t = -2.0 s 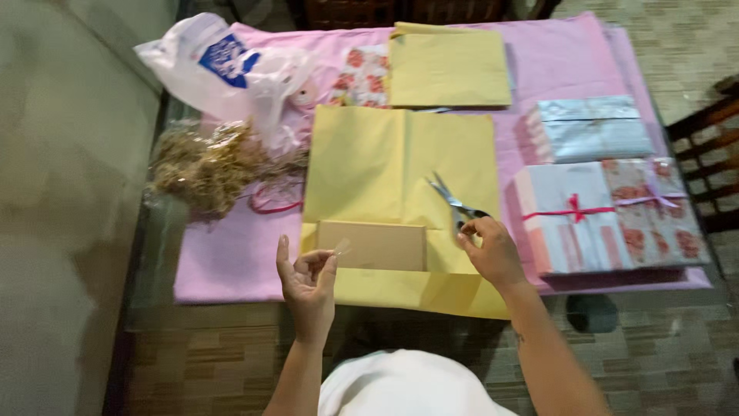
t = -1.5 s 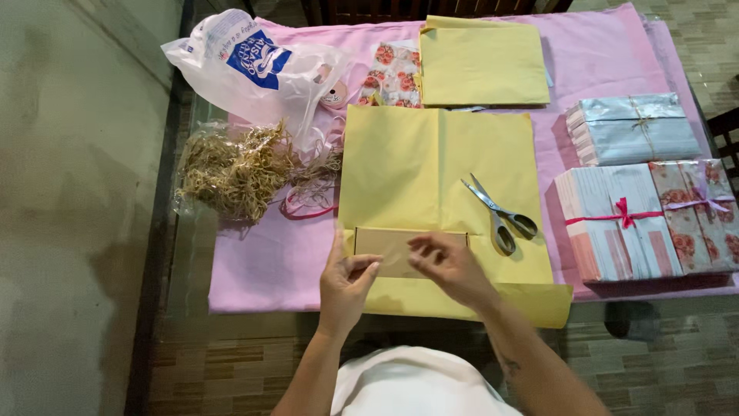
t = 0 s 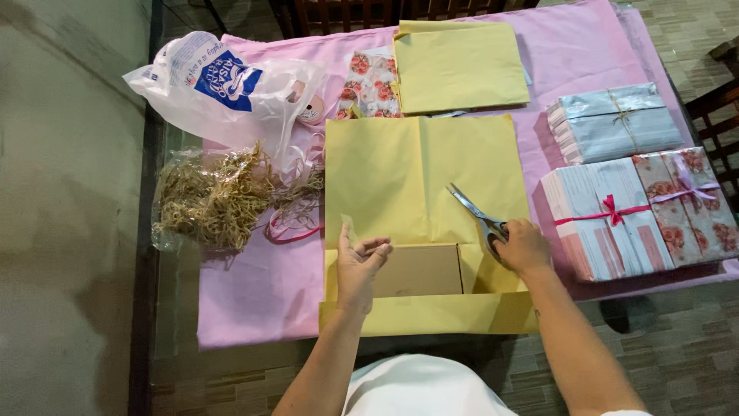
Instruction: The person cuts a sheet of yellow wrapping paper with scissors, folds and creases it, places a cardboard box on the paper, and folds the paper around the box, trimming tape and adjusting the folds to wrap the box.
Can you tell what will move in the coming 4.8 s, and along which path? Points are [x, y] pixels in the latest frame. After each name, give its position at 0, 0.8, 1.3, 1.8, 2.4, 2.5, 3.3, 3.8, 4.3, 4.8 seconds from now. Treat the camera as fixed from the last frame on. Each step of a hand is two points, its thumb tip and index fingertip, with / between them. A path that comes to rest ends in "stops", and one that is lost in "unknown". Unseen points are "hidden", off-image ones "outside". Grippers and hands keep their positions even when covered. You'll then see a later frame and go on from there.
gray-handled scissors: [482, 217] [443, 277] [435, 275] [383, 273] [258, 280] [260, 277] stops
clear tape piece: [388, 244] [404, 232] [383, 241] [327, 252] [227, 293] [240, 290] [422, 284] [442, 292] [441, 293] hidden
clear tape strip: [346, 223] [364, 205] [341, 212] [244, 214] [138, 315] [155, 312] [360, 237] [349, 255] [328, 265] [307, 276]
left hand: [385, 247]/[345, 223] [402, 234]/[362, 205] [380, 237]/[342, 211] [320, 246]/[246, 218] [215, 301]/[142, 313] [229, 302]/[163, 308] [410, 286]/[359, 245] [391, 289]/[346, 254] [364, 294]/[327, 260] [349, 306]/[304, 278]
right hand: [495, 243]/[508, 233] [448, 308]/[456, 308] [438, 301]/[448, 303] [405, 293]/[412, 281] [277, 279]/[270, 270] [275, 273]/[268, 268] [436, 284]/[440, 286] [444, 290]/[453, 288] [443, 291]/[464, 280] [366, 296]/[371, 298]

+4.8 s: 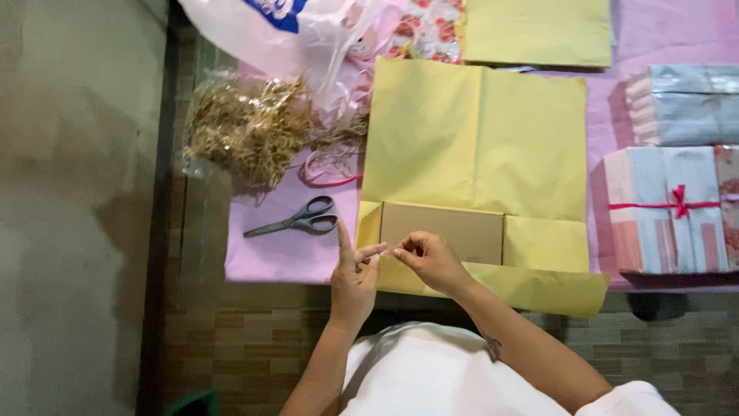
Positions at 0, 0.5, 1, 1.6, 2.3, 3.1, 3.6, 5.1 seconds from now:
yellow wrapping paper sheet: [476, 181] [476, 181] [476, 181] [463, 194] [490, 196] [474, 271] stops
left hand: [379, 260]/[337, 223] [382, 262]/[330, 224] [396, 238]/[361, 190] [443, 249]/[451, 221] [429, 258]/[432, 255] [375, 185]/[306, 148] [374, 176]/[348, 126] [440, 245]/[461, 203]
right hand: [396, 253]/[401, 255] [385, 262]/[399, 260] [446, 184]/[449, 169] [476, 86]/[481, 71] [525, 178]/[537, 171] [463, 352]/[463, 350] [478, 205]/[487, 189] [449, 340]/[446, 329]

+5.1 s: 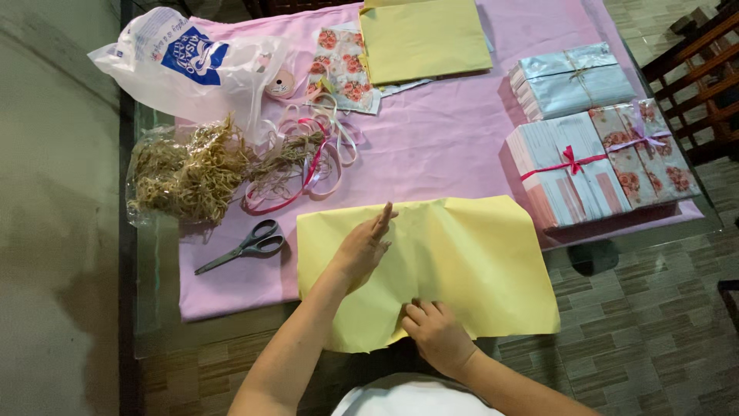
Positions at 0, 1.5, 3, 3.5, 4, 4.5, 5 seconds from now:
yellow wrapping paper sheet: [425, 268] [429, 273] [416, 204] [418, 204] [416, 200] [414, 207] [416, 221]
left hand: [388, 246]/[389, 201] [365, 244]/[370, 213] [312, 222]/[267, 193] [314, 213]/[267, 190] [314, 209]/[273, 184] [316, 213]/[284, 186] [380, 202]/[383, 177]
right hand: [414, 333]/[408, 322] [509, 258]/[493, 256] [515, 199]/[526, 207] [511, 196]/[528, 214] [518, 189]/[521, 193] [509, 198]/[520, 208] [505, 204]/[517, 211]

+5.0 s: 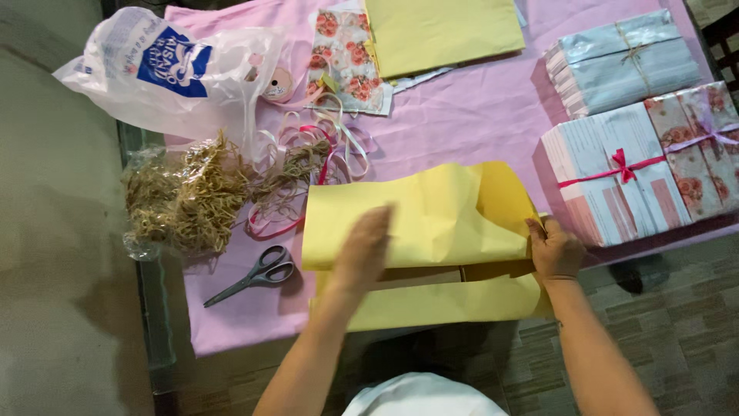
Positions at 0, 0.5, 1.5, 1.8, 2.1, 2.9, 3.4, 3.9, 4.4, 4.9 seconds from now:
left hand: [386, 232]/[389, 205] [416, 252]/[395, 200] [374, 278]/[401, 268] [365, 279]/[385, 253] [366, 280]/[371, 255] [374, 267]/[372, 235] [379, 271]/[360, 241] [379, 264]/[338, 238] [300, 269]/[241, 253] [213, 295]/[211, 283]
right hand: [527, 221]/[541, 227] [528, 218]/[540, 228] [428, 274]/[418, 256] [428, 275]/[420, 258] [430, 273]/[418, 260] [415, 302]/[424, 265] [394, 268]/[384, 239] [423, 265]/[419, 233] [419, 261]/[416, 228] [274, 271]/[271, 266]

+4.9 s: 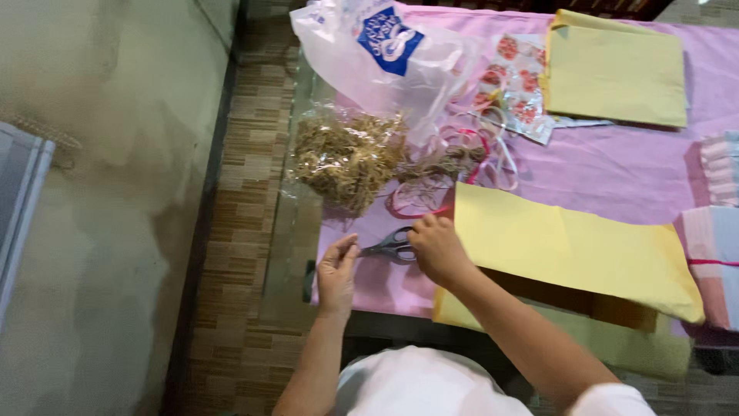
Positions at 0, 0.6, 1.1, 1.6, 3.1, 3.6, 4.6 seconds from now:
gray-handled scissors: [383, 247] [422, 255] [420, 265] [415, 267] [395, 247] stops
clear tape strip: [354, 240] [353, 226] [383, 225] [382, 227] [494, 243] [584, 285] [587, 296]
left hand: [355, 249]/[355, 237] [361, 232]/[320, 201] [379, 224]/[343, 200] [375, 227]/[348, 203] [479, 245]/[437, 189] [570, 282]/[582, 233] [551, 301]/[583, 264]
right hand: [420, 247]/[417, 242] [443, 287]/[449, 281] [426, 302]/[434, 301] [416, 296]/[427, 302] [505, 256]/[496, 250] [587, 288]/[579, 286] [592, 295]/[593, 303]

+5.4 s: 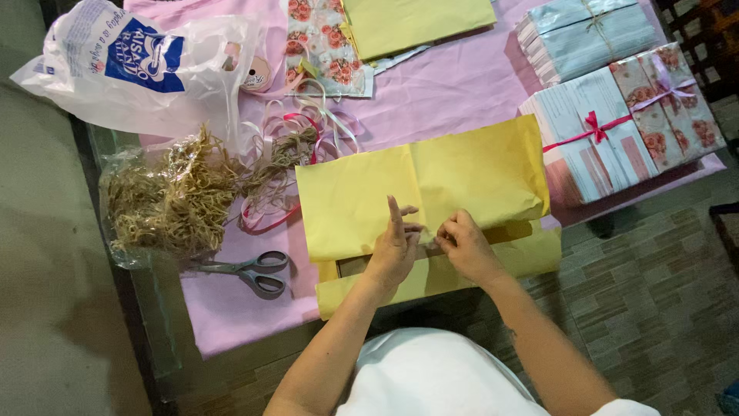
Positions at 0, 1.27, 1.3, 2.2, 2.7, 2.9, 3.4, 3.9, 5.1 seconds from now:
yellow wrapping paper sheet: [423, 211] [414, 214] [414, 214] [422, 212] [418, 214] [417, 215] [413, 217] [418, 221] [431, 246]
left hand: [413, 237]/[388, 198] [373, 235]/[342, 194] [371, 235]/[340, 195] [357, 284]/[356, 251] [344, 287]/[329, 242] [343, 284]/[337, 241] [342, 281]/[351, 257] [313, 211]/[307, 197] [316, 250]/[318, 240]
right hand: [437, 239]/[442, 239] [396, 219]/[394, 214] [392, 221]/[389, 214] [376, 246]/[383, 247] [369, 250]/[374, 252] [367, 251]/[374, 255] [369, 250]/[383, 246] [509, 185]/[523, 169] [528, 212]/[525, 205]

